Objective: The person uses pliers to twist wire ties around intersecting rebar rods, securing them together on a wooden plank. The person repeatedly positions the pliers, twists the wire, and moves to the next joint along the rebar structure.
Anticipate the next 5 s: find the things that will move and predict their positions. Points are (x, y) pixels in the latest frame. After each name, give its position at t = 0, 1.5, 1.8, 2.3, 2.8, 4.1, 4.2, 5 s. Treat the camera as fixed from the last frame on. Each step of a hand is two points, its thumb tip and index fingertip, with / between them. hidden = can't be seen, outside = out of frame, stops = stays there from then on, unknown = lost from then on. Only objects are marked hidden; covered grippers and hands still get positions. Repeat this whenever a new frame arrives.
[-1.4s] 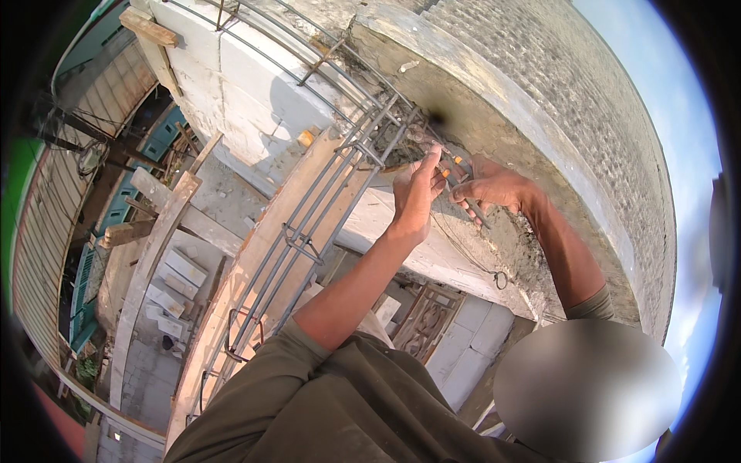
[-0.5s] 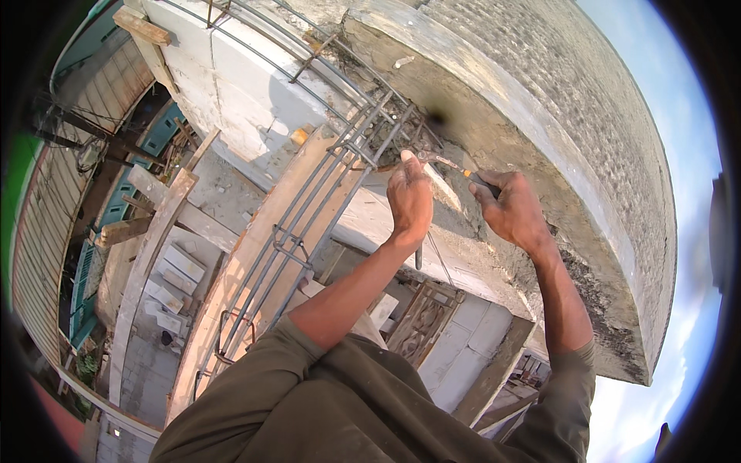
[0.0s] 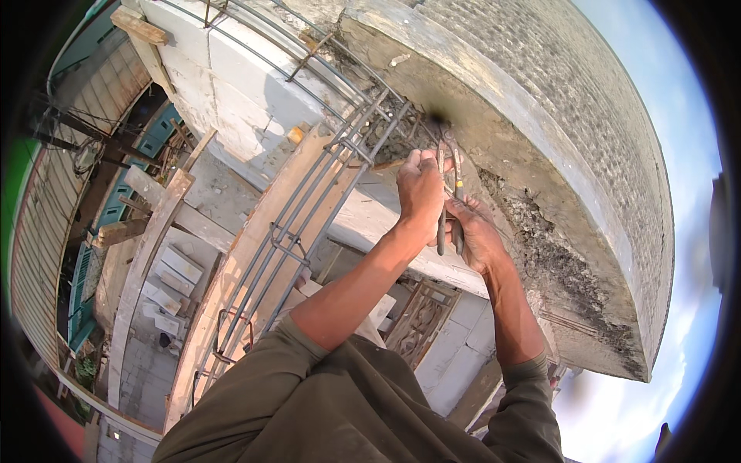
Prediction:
pliers with orange-banded handles: (450, 191) (450, 152) (457, 159) (451, 161) (454, 148) (461, 177) (460, 178) (456, 151)
left hand: (430, 155)/(442, 156) (434, 146)/(446, 154) (447, 118)/(447, 135) (444, 122)/(437, 137) (445, 110)/(456, 125) (451, 136)/(442, 156) (454, 135)/(441, 154) (446, 116)/(461, 129)
right hand: (445, 197)/(435, 206) (444, 163)/(468, 183) (455, 182)/(456, 170) (478, 180)/(481, 168) (473, 190)/(482, 185) (465, 207)/(476, 206) (466, 204)/(474, 201) (484, 179)/(492, 176)

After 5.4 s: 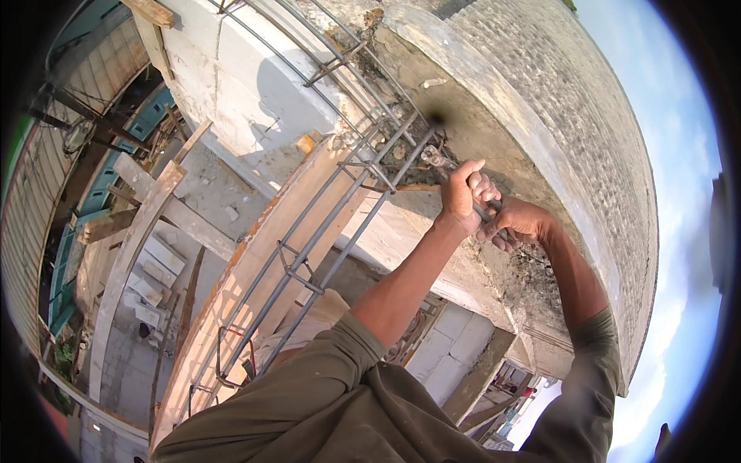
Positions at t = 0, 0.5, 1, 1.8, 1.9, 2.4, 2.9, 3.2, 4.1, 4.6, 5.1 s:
pliers with orange-banded handles: (472, 191) (465, 186) (468, 219) (431, 260) (428, 266) (430, 271) (485, 247) stops
thin tie wire: hidden hidden (493, 291) (427, 231) (425, 238) (416, 223) (398, 275) (418, 194) (433, 157) (433, 151) (455, 161)
left hand: (473, 154)/(469, 174) (464, 152)/(473, 169) (475, 198)/(479, 202) (434, 233)/(429, 234) (432, 240)/(426, 244) (421, 223)/(412, 234) (410, 178)/(409, 183) (427, 161)/(424, 159) (392, 91)/(377, 84) stops
right hand: (479, 230)/(485, 229) (474, 230)/(475, 221) (477, 240)/(466, 256) (427, 296)/(422, 270) (426, 294)/(434, 265) (429, 289)/(441, 260) (479, 239)/(488, 221) (438, 201)/(428, 186) (393, 143)/(394, 141) (391, 131)/(385, 131) (405, 137)/(404, 129)

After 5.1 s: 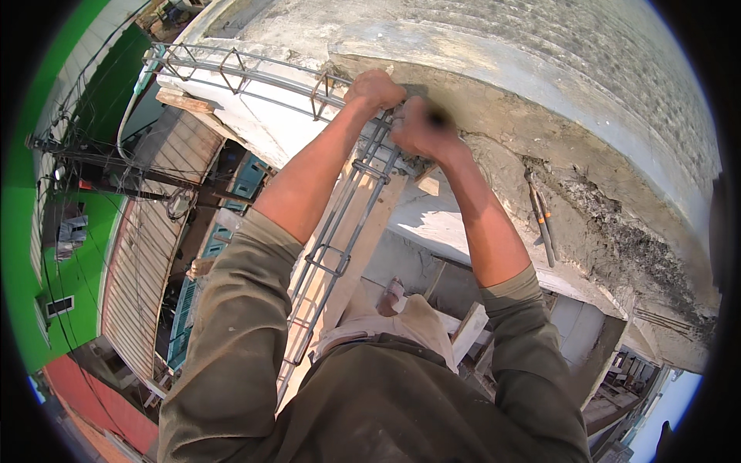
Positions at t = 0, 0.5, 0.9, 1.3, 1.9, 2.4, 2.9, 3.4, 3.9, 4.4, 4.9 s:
thin tie wire: (475, 135) (498, 133) (484, 139) (468, 170) (473, 134) (448, 131) (448, 133) (439, 130) (434, 128) (430, 124) (436, 126)
left hand: (395, 95)/(382, 97) (392, 95)/(377, 94) (383, 96)/(370, 101) (389, 97)/(381, 106) (385, 96)/(366, 100) (382, 97)/(371, 97) (385, 99)/(381, 100) (385, 98)/(373, 99) (382, 93)/(365, 93) (378, 87)/(363, 89) (384, 87)/(367, 89)
right hand: (404, 130)/(406, 123) (409, 123)/(409, 112) (409, 122)/(410, 109) (406, 136)/(404, 130) (402, 117)/(400, 107) (387, 123)/(387, 118) (387, 128)/(391, 126) (386, 131)/(392, 125) (381, 124)/(386, 120) stops

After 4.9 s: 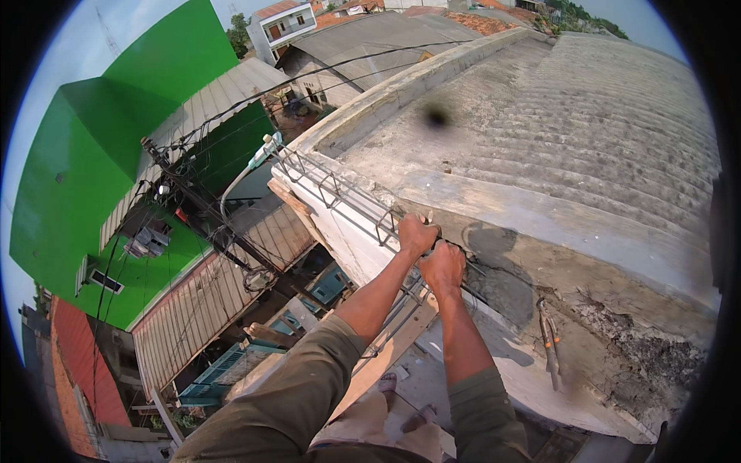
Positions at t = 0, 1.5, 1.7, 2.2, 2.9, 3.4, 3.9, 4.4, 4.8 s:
thin tie wire: (472, 262) (479, 271) (443, 236) (468, 254) (506, 284) (449, 242) (451, 243) (460, 273) (461, 304)
left hand: (436, 227)/(424, 227) (433, 232)/(433, 225) (435, 238)/(436, 232) (440, 239)/(439, 230) (439, 241)/(438, 235) (440, 243)/(442, 238) stops
right hand: (425, 260)/(437, 253) (439, 255)/(444, 253) (446, 249)/(450, 243) (450, 234)/(454, 231) (455, 241)/(460, 240) (457, 240)/(460, 241) (454, 252)/(458, 258) (553, 344)/(562, 341) (549, 375)/(571, 348)

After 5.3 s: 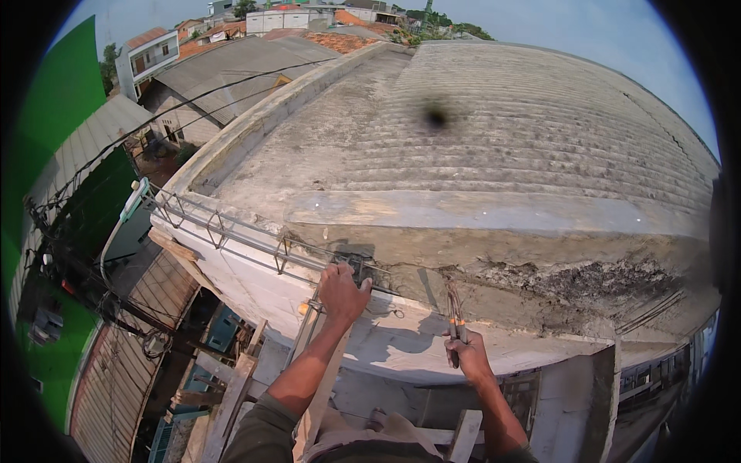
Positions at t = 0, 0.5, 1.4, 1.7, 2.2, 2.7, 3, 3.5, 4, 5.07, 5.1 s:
pliers with orange-banded handles: (455, 321) (403, 287) (363, 250) (364, 250) (363, 245) (352, 246) (359, 272) (362, 253) (373, 259) stops
thin tie wire: (382, 310) (370, 290) (384, 288) (402, 299) (401, 298) (363, 203) (386, 261) (390, 230) (397, 237) hidden hidden
left hand: (368, 282)/(349, 271) (356, 287)/(345, 275) (379, 307)/(364, 297) (382, 292)/(374, 277) (383, 284)/(374, 268) (342, 246)/(384, 240) (347, 245)/(358, 248) (352, 238)/(367, 244) (366, 240)/(364, 251) stops
right hand: (451, 341)/(446, 337) (419, 299)/(425, 300) (384, 255)/(372, 239) (389, 268)/(372, 239) (386, 249)/(363, 235) (371, 258)/(383, 256) (367, 295)/(372, 282) (385, 267)/(396, 265) (385, 264)/(395, 223) (404, 270)/(405, 260) (401, 273)/(404, 267)

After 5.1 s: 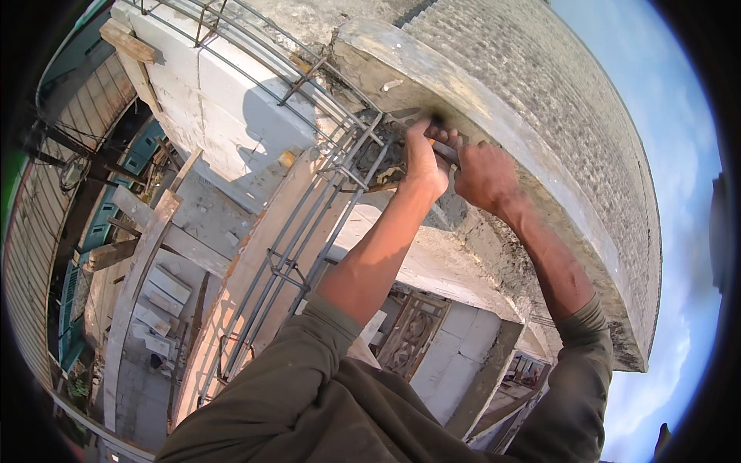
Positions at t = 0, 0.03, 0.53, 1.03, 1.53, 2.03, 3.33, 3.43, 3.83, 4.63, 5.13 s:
pliers with orange-banded handles: (440, 139) (438, 141) (447, 140) (442, 140) (448, 143) (451, 126) (449, 131) (451, 128) (452, 141) (433, 159) (443, 146)
left hand: (427, 116)/(432, 132) (428, 117)/(433, 133) (442, 116)/(444, 128) (445, 119)/(440, 134) (448, 111)/(452, 127) (448, 101)/(449, 112) (450, 107)/(446, 118) (450, 106)/(447, 117) (449, 114)/(455, 127) (421, 129)/(447, 142) (439, 117)/(439, 130)
right hand: (459, 177)/(463, 166) (457, 179)/(459, 172) (467, 162)/(476, 154) (468, 176)/(473, 155) (470, 179)/(469, 174) (482, 133)/(490, 127) (485, 162)/(486, 145) (484, 147)/(485, 129) (468, 179)/(463, 164) (449, 159)/(440, 176) (453, 179)/(455, 157)

